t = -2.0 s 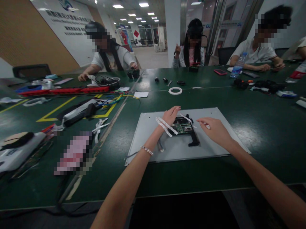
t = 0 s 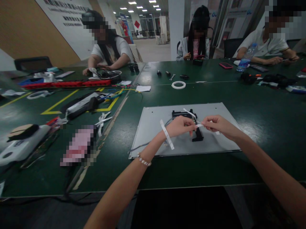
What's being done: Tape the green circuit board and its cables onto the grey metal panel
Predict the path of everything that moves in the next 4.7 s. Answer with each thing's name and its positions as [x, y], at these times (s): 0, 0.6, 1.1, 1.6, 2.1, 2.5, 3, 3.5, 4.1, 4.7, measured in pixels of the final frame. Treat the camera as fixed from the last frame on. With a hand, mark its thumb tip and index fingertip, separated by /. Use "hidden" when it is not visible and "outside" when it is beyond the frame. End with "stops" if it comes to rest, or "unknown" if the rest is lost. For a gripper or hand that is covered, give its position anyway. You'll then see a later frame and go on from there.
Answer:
white tape strip: [199, 125] [199, 131] [198, 131] [198, 131] [198, 131] [196, 132] [193, 134] stops
white tape strip: [167, 134] [167, 134] [167, 134] [167, 134] [167, 134] [167, 134] [167, 134] [170, 137] [181, 115] [166, 125]
left hand: [197, 127]/[195, 132] [194, 131]/[192, 138] [194, 132]/[188, 135] [189, 133]/[182, 139] [190, 133]/[186, 139] [190, 133]/[186, 140] [191, 125]/[188, 135] [192, 120]/[191, 130] [169, 118]/[168, 117] [162, 127]/[164, 119]
right hand: [202, 124]/[206, 129] [205, 130]/[206, 134] [203, 131]/[208, 131] [209, 130]/[216, 130] [207, 133]/[210, 136] [203, 134]/[205, 136] [205, 126]/[204, 127] [186, 150]/[181, 150] [192, 124]/[188, 123] [173, 131]/[171, 131]

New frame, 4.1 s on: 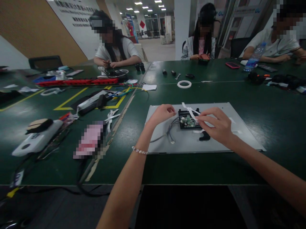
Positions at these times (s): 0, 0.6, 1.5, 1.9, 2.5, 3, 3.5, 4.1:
grey metal panel: [197, 127] [197, 127] [197, 127] [197, 127] [198, 125] [232, 122] [248, 120] [271, 118]
green circuit board in black bracket with cables: [190, 121] [190, 121] [190, 121] [190, 121] [190, 121] [225, 112] [238, 110] [263, 107]
white tape strip: [190, 111] [174, 122] [175, 123] [176, 124] [213, 102] stops
left hand: [175, 115]/[174, 114] [169, 124]/[170, 116] [175, 123]/[174, 118] [172, 115]/[169, 118] [163, 103]/[162, 108] [163, 105]/[163, 110] [166, 108]/[165, 113] [168, 110]/[167, 115]
right hand: [200, 121]/[197, 120] [180, 128]/[178, 128] [177, 139]/[176, 135] [173, 156]/[170, 151] [173, 150]/[166, 135] [195, 118]/[196, 110] [211, 119]/[217, 106] [233, 107]/[246, 101]

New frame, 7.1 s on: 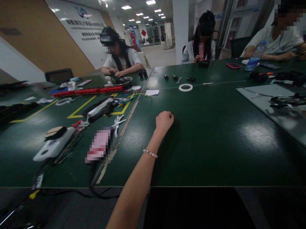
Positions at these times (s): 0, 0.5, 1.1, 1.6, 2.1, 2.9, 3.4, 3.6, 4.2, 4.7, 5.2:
green circuit board in black bracket with cables: [289, 102] [271, 96] [256, 91] [208, 118] [195, 125] [191, 122] stops
white tape strip: hidden hidden [278, 106] [278, 106] [278, 106] [203, 132] [204, 132] [205, 131] [197, 119] [206, 131] [205, 129]
left hand: [172, 116]/[172, 119] [172, 116]/[172, 118] [173, 113]/[173, 115] [184, 109]/[188, 112] [188, 119]/[189, 118] [184, 117]/[185, 117] stops

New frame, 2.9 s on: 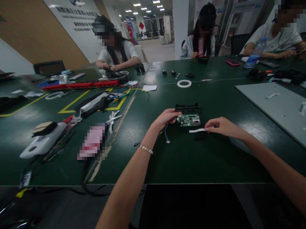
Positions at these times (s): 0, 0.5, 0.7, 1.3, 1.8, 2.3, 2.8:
white tape strip: [201, 130] [201, 129] [202, 128] [195, 116] [203, 128] [203, 127] [200, 128]
right hand: [207, 130]/[205, 130] [208, 129]/[206, 129] [210, 127]/[207, 126] [205, 120]/[199, 115] [204, 127]/[203, 121] [203, 126]/[203, 119] [202, 128]/[203, 123]

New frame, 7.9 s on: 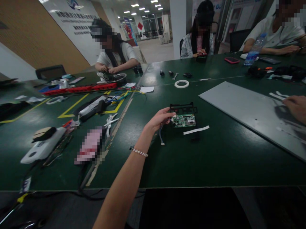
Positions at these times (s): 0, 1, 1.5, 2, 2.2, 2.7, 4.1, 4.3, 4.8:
grey metal panel: [263, 114] [200, 129] [198, 131] [196, 130] [196, 129] [191, 130] [188, 130] stops
green circuit board in black bracket with cables: [184, 120] [184, 121] [187, 124] [186, 124] [188, 123] [192, 124] stops
white tape strip: [276, 97] [202, 102] [199, 103] [198, 101] [197, 101] [194, 101] [192, 112] [191, 118] [192, 116]
white tape strip: [282, 95] [204, 98] [201, 99] [201, 97] [200, 97] [197, 98] [196, 107] [191, 110] [199, 107]
left hand: [177, 115]/[178, 110] [176, 114]/[177, 110] [180, 119]/[175, 121] [183, 132]/[183, 112] [184, 131]/[184, 111] [188, 132]/[186, 112] [186, 117]/[186, 107] [186, 112]/[189, 113] [186, 113]/[187, 113]
right hand: [279, 101]/[277, 102] [209, 105]/[209, 106] [205, 105]/[206, 106] [204, 104]/[205, 105] [203, 103]/[204, 105] [200, 104]/[201, 105] [201, 118]/[200, 120] [197, 124]/[195, 125] [200, 119]/[200, 121]

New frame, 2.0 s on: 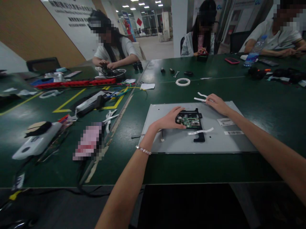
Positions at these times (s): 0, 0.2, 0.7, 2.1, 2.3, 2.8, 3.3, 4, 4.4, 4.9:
grey metal panel: [197, 127] [197, 126] [192, 128] stops
white tape strip: [200, 99] [199, 99] [196, 99] [196, 108] [194, 115] [195, 112] [195, 111] [200, 110] stops
white tape strip: [203, 95] [202, 95] [199, 96] [200, 104] [195, 107] [203, 104] [206, 102] [210, 103] [208, 106] [208, 106]
left hand: [185, 128]/[186, 109] [187, 128]/[186, 108] [191, 129]/[188, 109] [189, 114]/[188, 104] [190, 109]/[192, 110] [189, 109]/[190, 110] [185, 108]/[187, 108] [193, 102]/[193, 103] [193, 104]/[195, 104] [194, 106]/[194, 106]
right hand: [206, 102]/[206, 103] [205, 101]/[205, 103] [202, 102]/[202, 103] [205, 115]/[203, 117] [201, 120]/[199, 121] [203, 116]/[202, 118] [206, 113]/[205, 116] [208, 114]/[210, 117] [207, 115]/[208, 119] [205, 117]/[209, 120]

